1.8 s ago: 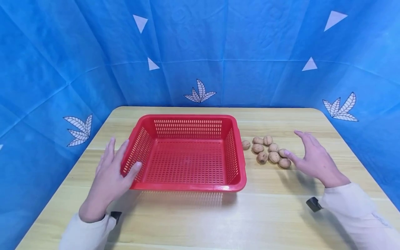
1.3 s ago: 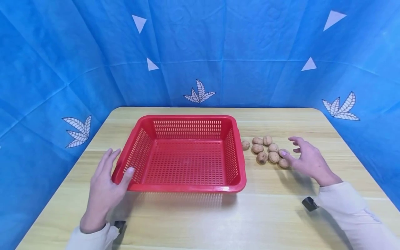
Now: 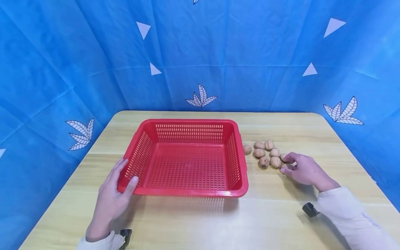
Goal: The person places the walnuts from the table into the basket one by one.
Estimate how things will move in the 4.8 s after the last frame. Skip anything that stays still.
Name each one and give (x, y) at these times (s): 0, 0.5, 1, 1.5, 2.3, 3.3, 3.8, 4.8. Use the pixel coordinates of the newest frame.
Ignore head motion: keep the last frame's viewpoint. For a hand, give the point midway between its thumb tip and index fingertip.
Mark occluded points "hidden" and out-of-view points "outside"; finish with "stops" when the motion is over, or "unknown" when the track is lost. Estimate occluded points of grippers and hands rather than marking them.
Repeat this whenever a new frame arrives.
light brown walnut: (286, 167) (286, 168) (288, 165) (287, 161) (281, 154) (270, 145) (264, 142) (248, 139)
left hand: (129, 168) (129, 168) (129, 169) (131, 170) (135, 175) stops
right hand: (281, 167) (281, 170) (282, 166) (283, 161) (277, 156) (267, 147) (261, 143) (243, 139)

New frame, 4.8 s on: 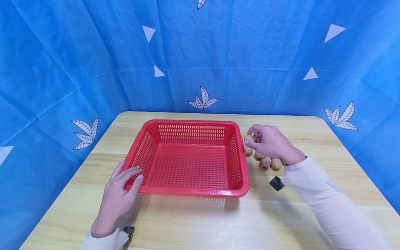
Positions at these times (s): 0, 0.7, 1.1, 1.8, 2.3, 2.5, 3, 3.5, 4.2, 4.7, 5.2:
light brown walnut: (249, 140) (238, 138) (231, 137) (221, 137) (214, 142) (211, 143) (209, 146) (211, 150) (213, 153) (160, 160) (160, 160)
right hand: (244, 140) (233, 138) (226, 139) (215, 139) (208, 141) (206, 143) (204, 146) (204, 151) (204, 153) (203, 152) (204, 150)

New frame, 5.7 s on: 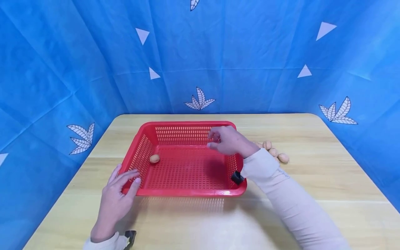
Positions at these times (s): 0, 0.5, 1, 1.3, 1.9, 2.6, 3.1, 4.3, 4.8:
light brown walnut: (267, 145) hidden hidden hidden hidden (267, 145) (267, 144) (267, 138) (262, 133)
right hand: (206, 144) (216, 137) (236, 133) (245, 134) (259, 139) (262, 143) (262, 144) (262, 137) (257, 133)

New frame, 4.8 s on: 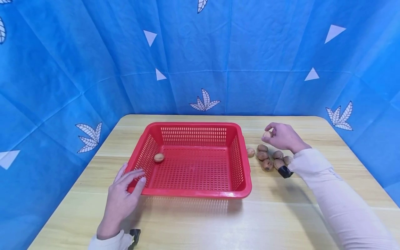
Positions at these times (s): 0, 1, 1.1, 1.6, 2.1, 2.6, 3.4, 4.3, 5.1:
light brown walnut: (267, 135) (254, 129) (253, 129) (245, 127) (238, 125) (229, 127) (220, 132) (211, 141) (213, 152)
right hand: (262, 135) (249, 129) (248, 129) (240, 127) (232, 125) (222, 128) (214, 134) (207, 144) (208, 156)

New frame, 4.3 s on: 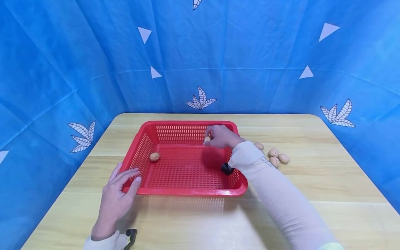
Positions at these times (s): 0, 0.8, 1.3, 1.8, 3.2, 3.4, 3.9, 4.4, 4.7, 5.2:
light brown walnut: (208, 140) (209, 151) (209, 153) (205, 159) stops
right hand: (203, 143) (204, 155) (204, 156) (204, 156) (209, 141) (212, 138) (230, 131) (244, 133) (251, 135) (256, 142)

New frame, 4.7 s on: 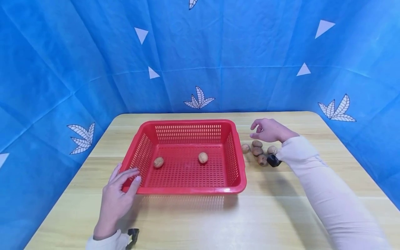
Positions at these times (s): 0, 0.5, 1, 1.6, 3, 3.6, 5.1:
light brown walnut: (257, 144) (257, 144) (256, 143) (257, 143) (252, 129) (245, 127) (226, 128)
right hand: (249, 133) (255, 139) (253, 142) (253, 142) (248, 128) (240, 126) (220, 128)

